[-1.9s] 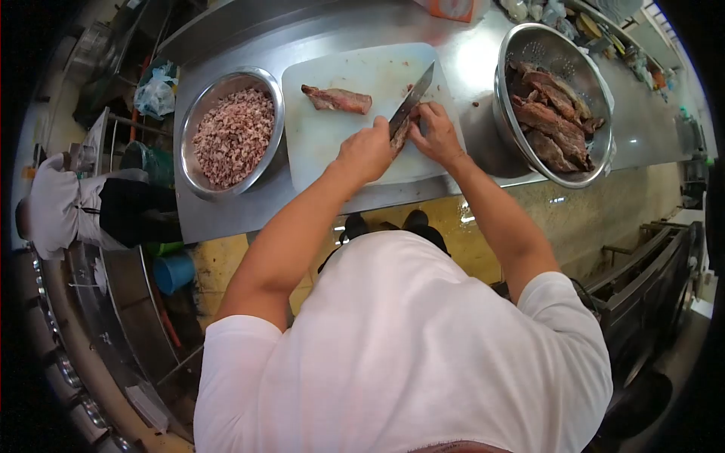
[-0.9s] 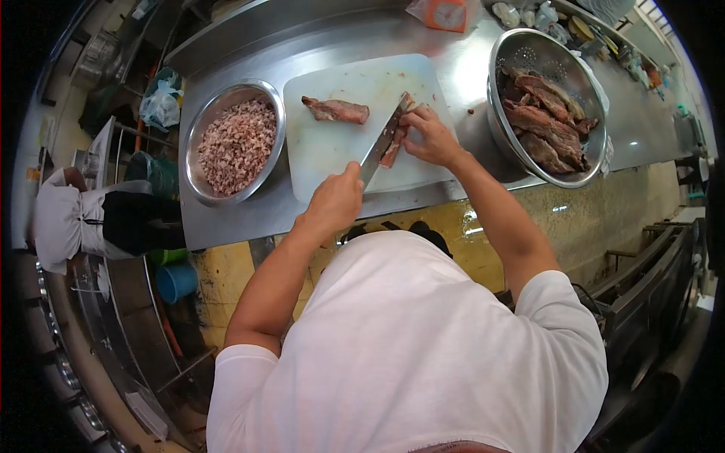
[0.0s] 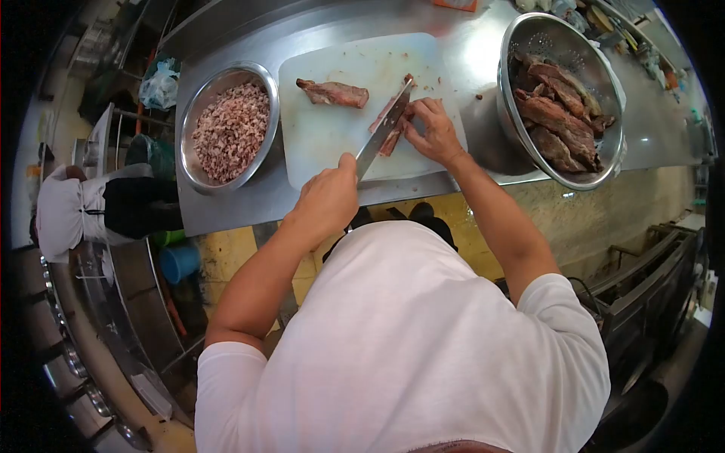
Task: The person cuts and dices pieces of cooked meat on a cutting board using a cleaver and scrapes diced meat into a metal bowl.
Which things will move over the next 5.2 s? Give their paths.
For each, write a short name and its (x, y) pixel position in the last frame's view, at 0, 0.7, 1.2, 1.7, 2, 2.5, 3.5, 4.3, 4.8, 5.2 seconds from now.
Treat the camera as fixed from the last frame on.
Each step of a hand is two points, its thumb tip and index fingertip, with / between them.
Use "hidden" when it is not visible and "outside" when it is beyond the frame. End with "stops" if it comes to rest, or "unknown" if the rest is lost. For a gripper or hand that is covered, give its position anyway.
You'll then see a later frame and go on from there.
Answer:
steel cleaver with wooden handle: (381, 134) (388, 128) (400, 112) (371, 116) (387, 119) (391, 119) (321, 115) (420, 117) (424, 116) (317, 109)
left hand: (352, 180)/(343, 176) (360, 176)/(351, 173) (376, 159)/(367, 156) (348, 161)/(338, 159) (353, 181)/(355, 167) (366, 172)/(357, 160) (314, 157)/(307, 161) (380, 172)/(379, 162) (385, 171)/(384, 159) (307, 150)/(309, 143)
right hand: (408, 122)/(410, 110) (409, 123)/(410, 112) (407, 124)/(409, 114) (406, 118)/(405, 108) (408, 118)/(406, 109) (409, 118)/(409, 107) (401, 113)/(390, 109) (426, 137)/(423, 128) (427, 137)/(429, 130) (411, 132)/(405, 117)

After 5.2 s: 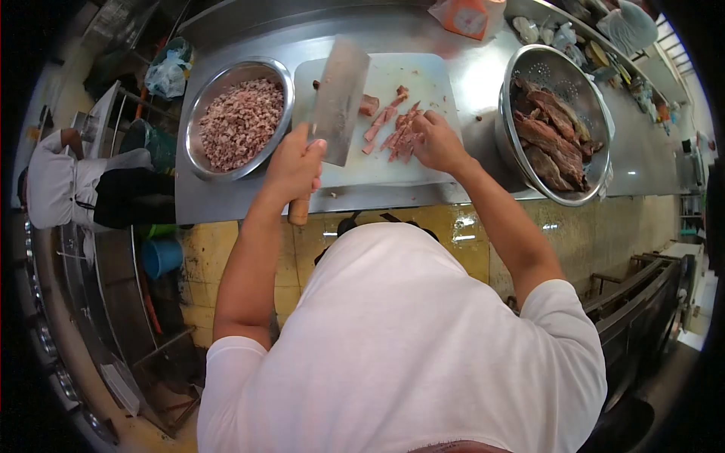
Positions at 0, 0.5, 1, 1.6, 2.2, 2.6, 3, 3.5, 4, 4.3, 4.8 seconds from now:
steel cleaver with wooden handle: (338, 106) (311, 115) (381, 126) (429, 142) (434, 132) (433, 130) (369, 118) (345, 122) stops
cooked meat portion (strips and dice): (401, 131) (399, 139) (413, 135) (414, 131) (411, 130) (411, 129) (408, 134) (391, 131) stops
left hand: (324, 143)/(324, 138) (303, 155)/(305, 150) (359, 163)/(352, 163) (389, 178)/(385, 171) (390, 177)/(393, 164) (387, 172)/(390, 158) (351, 144)/(340, 141) (327, 151)/(316, 149) (324, 150)/(316, 147) (325, 148)/(317, 146) (330, 154)/(321, 151)
right hand: (416, 143)/(413, 128) (393, 121)/(385, 112) (428, 158)/(424, 148) (442, 146)/(440, 138) (440, 142)/(441, 136) (438, 141)/(437, 134) (429, 150)/(426, 134) (389, 150)/(402, 113) (382, 155)/(389, 112) (376, 139)/(393, 110) (382, 149)/(396, 118)

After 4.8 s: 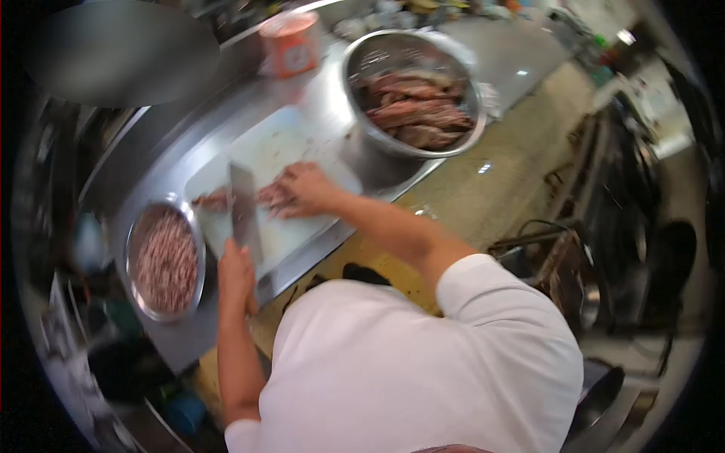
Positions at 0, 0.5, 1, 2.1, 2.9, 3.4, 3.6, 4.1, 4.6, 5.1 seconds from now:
steel cleaver with wooden handle: (244, 215) (261, 205) (261, 189) (264, 179) (275, 183) (274, 185) (275, 180) (278, 184) (284, 176) (282, 170)
left hand: (245, 248)/(239, 250) (266, 249)/(260, 248) (265, 245)/(259, 240) (259, 236)/(254, 228) (271, 241)/(265, 234) (267, 240)/(263, 232) (268, 232)/(265, 226) (272, 244)/(267, 235) (276, 231)/(271, 223) (273, 218)/(270, 212)
right hand: (284, 217)/(279, 184) (278, 218)/(268, 181) (277, 213)/(266, 197) (280, 203)/(274, 193) (282, 203)/(279, 195) (284, 202)/(281, 193) (286, 204)/(283, 195) (289, 202)/(285, 193) (291, 199)/(287, 191) (299, 204)/(289, 193)

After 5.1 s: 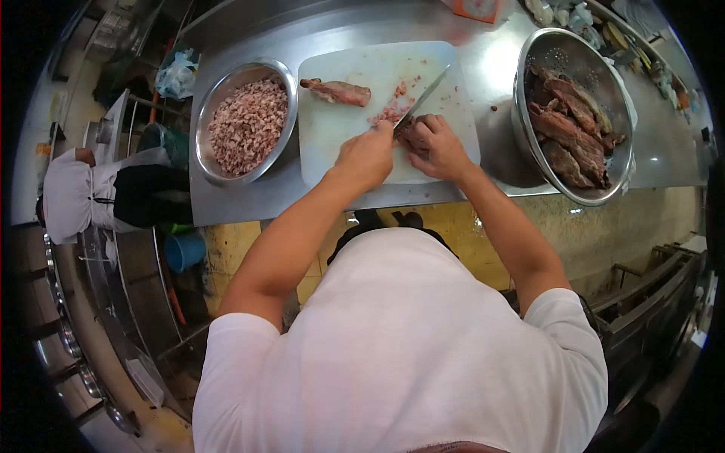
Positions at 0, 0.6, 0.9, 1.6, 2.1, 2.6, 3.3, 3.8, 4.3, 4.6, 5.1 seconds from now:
steel cleaver with wooden handle: (418, 103) (419, 118) (416, 124) (419, 121) (432, 114) (424, 126) (440, 114) (428, 132) (434, 125) (433, 129) (445, 115)
left hand: (382, 145)/(381, 136) (375, 168)/(377, 155) (372, 176)/(372, 168) (376, 163)/(377, 150) (387, 156)/(388, 140) (378, 167)/(380, 151) (393, 154)/(395, 138) (384, 173)/(384, 161) (386, 166)/(387, 155) (386, 173)/(388, 156) (401, 150)/(401, 141)
right hand: (414, 145)/(411, 129) (414, 147)/(411, 134) (413, 147)/(411, 133) (411, 145)/(416, 136) (410, 149)/(415, 138) (414, 145)/(421, 136) (419, 147)/(422, 140) (423, 146)/(428, 143) (422, 149)/(426, 142) (420, 152)/(424, 147) (429, 148)/(431, 140)

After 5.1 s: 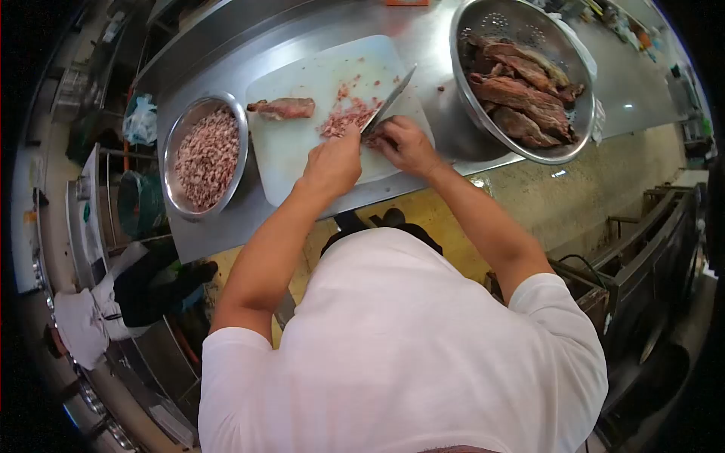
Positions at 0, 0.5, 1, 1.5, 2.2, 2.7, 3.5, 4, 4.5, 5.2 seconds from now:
steel cleaver with wooden handle: (385, 106) (379, 126) (389, 118) (389, 117) (398, 125) (389, 120) (401, 124) (401, 125) (405, 133) (327, 110)
left hand: (348, 152)/(347, 142) (341, 181)/(340, 171) (352, 172)/(351, 160) (351, 173)/(351, 161) (359, 177)/(357, 168) (353, 173)/(345, 168) (363, 170)/(359, 162) (368, 172)/(359, 166) (375, 174)/(368, 169) (307, 164)/(305, 160)
right hand: (378, 143)/(378, 135) (385, 138)/(383, 132) (388, 140)/(388, 133) (396, 146)/(396, 138) (398, 150)/(398, 142) (390, 144)/(391, 137) (404, 144)/(400, 137) (409, 146)/(408, 140) (414, 148)/(414, 143) (350, 112)/(359, 78)

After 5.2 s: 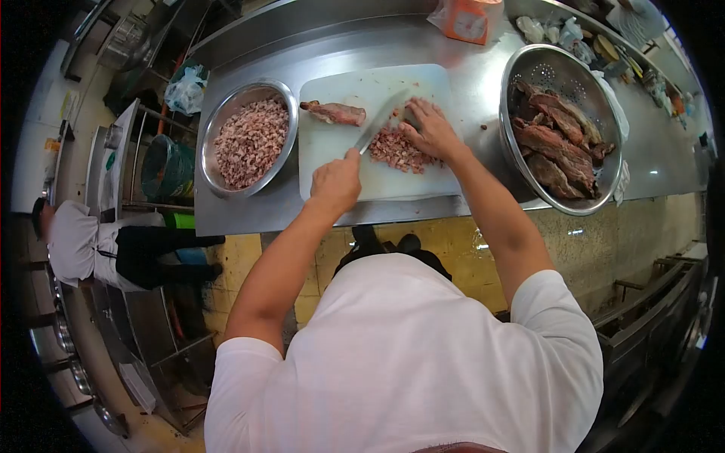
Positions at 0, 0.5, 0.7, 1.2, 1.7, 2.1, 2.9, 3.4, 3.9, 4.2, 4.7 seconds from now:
steel cleaver with wooden handle: (378, 123) (349, 162) (363, 161) (361, 145) (191, 152) (208, 134) (311, 131) (322, 137) (343, 130) (326, 129) (378, 127)
cooked meat portion (strips and dice): (400, 147) (395, 153) (390, 151) (346, 136) hidden hidden hidden hidden hidden hidden hidden
tapered chunk of cooked meat: (335, 113) (335, 113) (335, 113) (335, 113) (335, 113) (322, 101) (383, 136) (393, 137) (382, 134) (399, 120) (392, 116)
left hand: (350, 170)/(348, 166) (335, 195)/(337, 199) (354, 192)/(355, 194) (358, 180)/(354, 183) (192, 185)/(191, 189) (209, 166)/(214, 167) (297, 166)/(297, 175) (310, 173)/(308, 178) (327, 164)/(319, 170) (313, 165)/(308, 168) (346, 179)/(346, 168)
right hand: (398, 131)/(411, 101) (391, 168)/(405, 117) (379, 172)/(397, 129) (353, 129)/(360, 105) (250, 119)/(250, 108) (310, 100)/(317, 98) (398, 134)/(410, 117) (391, 132)/(397, 139) (406, 125)/(396, 110) (404, 143)/(415, 134) (385, 141)/(393, 134)

